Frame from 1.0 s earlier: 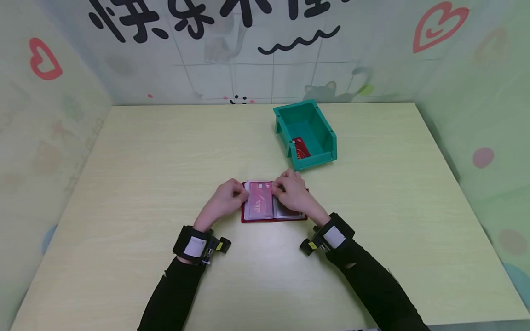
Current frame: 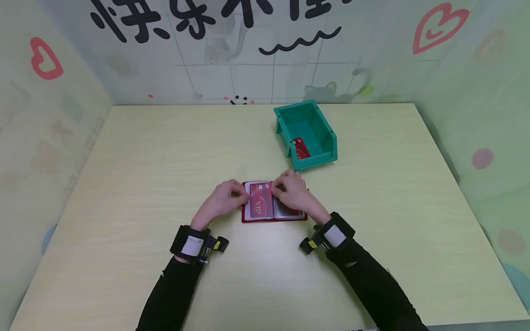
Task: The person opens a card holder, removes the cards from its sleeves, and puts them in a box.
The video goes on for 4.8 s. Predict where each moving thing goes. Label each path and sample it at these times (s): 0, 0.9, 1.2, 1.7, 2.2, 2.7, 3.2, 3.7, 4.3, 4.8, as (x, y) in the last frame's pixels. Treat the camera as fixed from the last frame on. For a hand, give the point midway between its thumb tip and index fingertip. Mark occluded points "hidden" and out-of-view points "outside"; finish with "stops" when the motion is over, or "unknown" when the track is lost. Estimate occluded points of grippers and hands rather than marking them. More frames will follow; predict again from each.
red VIP card: (261, 200) (267, 200) (272, 200) (316, 160) (303, 139) (300, 148) stops
left hand: (246, 198) (246, 198) (246, 198) (246, 198) (246, 198) (247, 197) (278, 196) (283, 198) (280, 188) (284, 194)
right hand: (268, 189) (273, 187) (276, 189) (314, 148) (304, 128) (299, 145) (295, 176) (292, 188) (292, 189) (290, 184)

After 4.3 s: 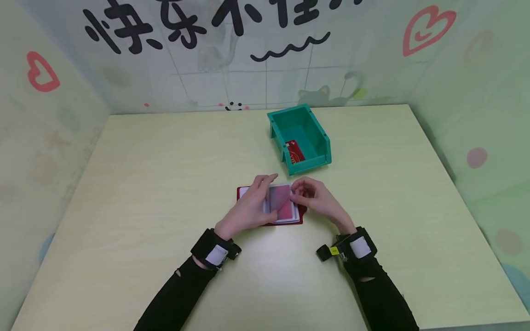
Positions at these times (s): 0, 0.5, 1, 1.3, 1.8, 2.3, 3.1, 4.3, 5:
red VIP card: hidden hidden hidden (282, 202) (257, 200) stops
left hand: (274, 192) (278, 197) (277, 202) (275, 201) (255, 190) (241, 194) stops
right hand: (287, 193) (284, 188) (285, 188) (283, 188) (262, 200) (258, 195) (262, 193) (261, 192) (259, 196)

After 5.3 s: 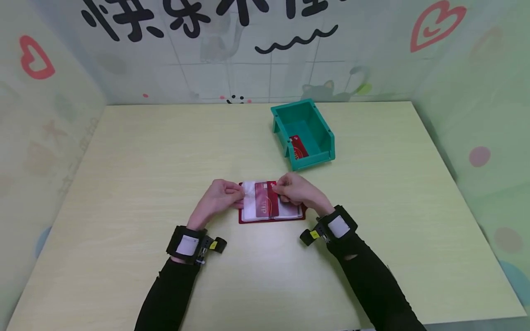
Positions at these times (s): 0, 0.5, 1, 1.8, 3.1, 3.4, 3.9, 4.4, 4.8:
red VIP card: (267, 200) (312, 153) (298, 143) (301, 147) stops
red VIP card: hidden hidden hidden hidden (284, 200) (283, 199) (269, 196) (258, 198) (258, 199)
left hand: (243, 193) (244, 193) (243, 191) (278, 204) (254, 178) (250, 182) (254, 189) (250, 195) (247, 195)
right hand: (271, 191) (311, 148) (297, 138) (292, 158) (285, 182) (284, 180) (271, 192) (265, 197) (262, 194)

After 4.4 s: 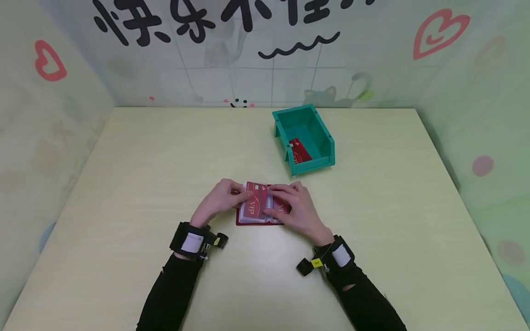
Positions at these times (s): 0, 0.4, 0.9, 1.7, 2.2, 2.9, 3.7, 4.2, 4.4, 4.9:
red VIP card: (257, 200) (257, 202) (258, 202) (259, 203) (267, 202) (314, 145) (301, 151) stops
left hand: (249, 197) (246, 197) (244, 198) (243, 197) (244, 197) (245, 198) (247, 191) (267, 201) stops
right hand: (264, 200) (261, 196) (265, 194) (268, 192) (272, 194) (314, 136) (298, 146) (278, 195) stops

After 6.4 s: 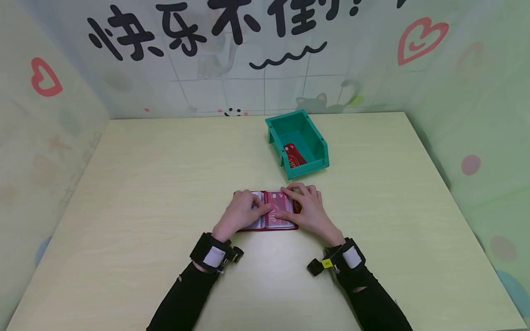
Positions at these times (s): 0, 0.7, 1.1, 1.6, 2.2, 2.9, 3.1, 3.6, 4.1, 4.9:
teal plastic box: (297, 144) (297, 144) (297, 144) (297, 144) (276, 149) (259, 153) (255, 151) (233, 150) stops
red VIP card: (294, 155) (294, 155) (294, 155) (284, 157) (272, 159) hidden hidden hidden hidden hidden
red VIP card: (275, 210) (259, 206) (257, 197) (288, 149) (264, 150) (251, 160) (248, 160) (231, 159) stops
left hand: (263, 208) (252, 202) (249, 192) (275, 144) (255, 152) (239, 161) (238, 162) (229, 164) (269, 206) (265, 198)
right hand: (276, 200) (276, 200) (279, 200) (282, 201) (282, 201) (282, 202) (283, 201) (283, 200) (282, 198) (286, 193)

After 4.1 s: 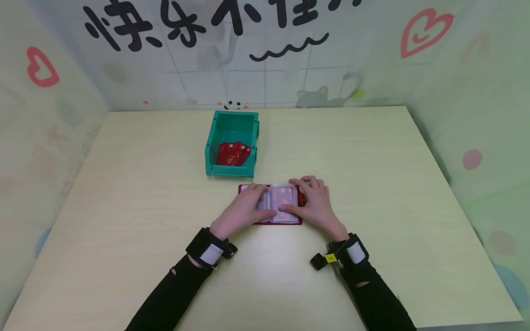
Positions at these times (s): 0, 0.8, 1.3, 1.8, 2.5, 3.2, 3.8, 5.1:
red VIP card: hidden (283, 202) (283, 202) (280, 203) (273, 203) (263, 201) (235, 165) hidden
left hand: (269, 200) (265, 193) (260, 197) (263, 199) (258, 200) (254, 198) (229, 160) (237, 149)

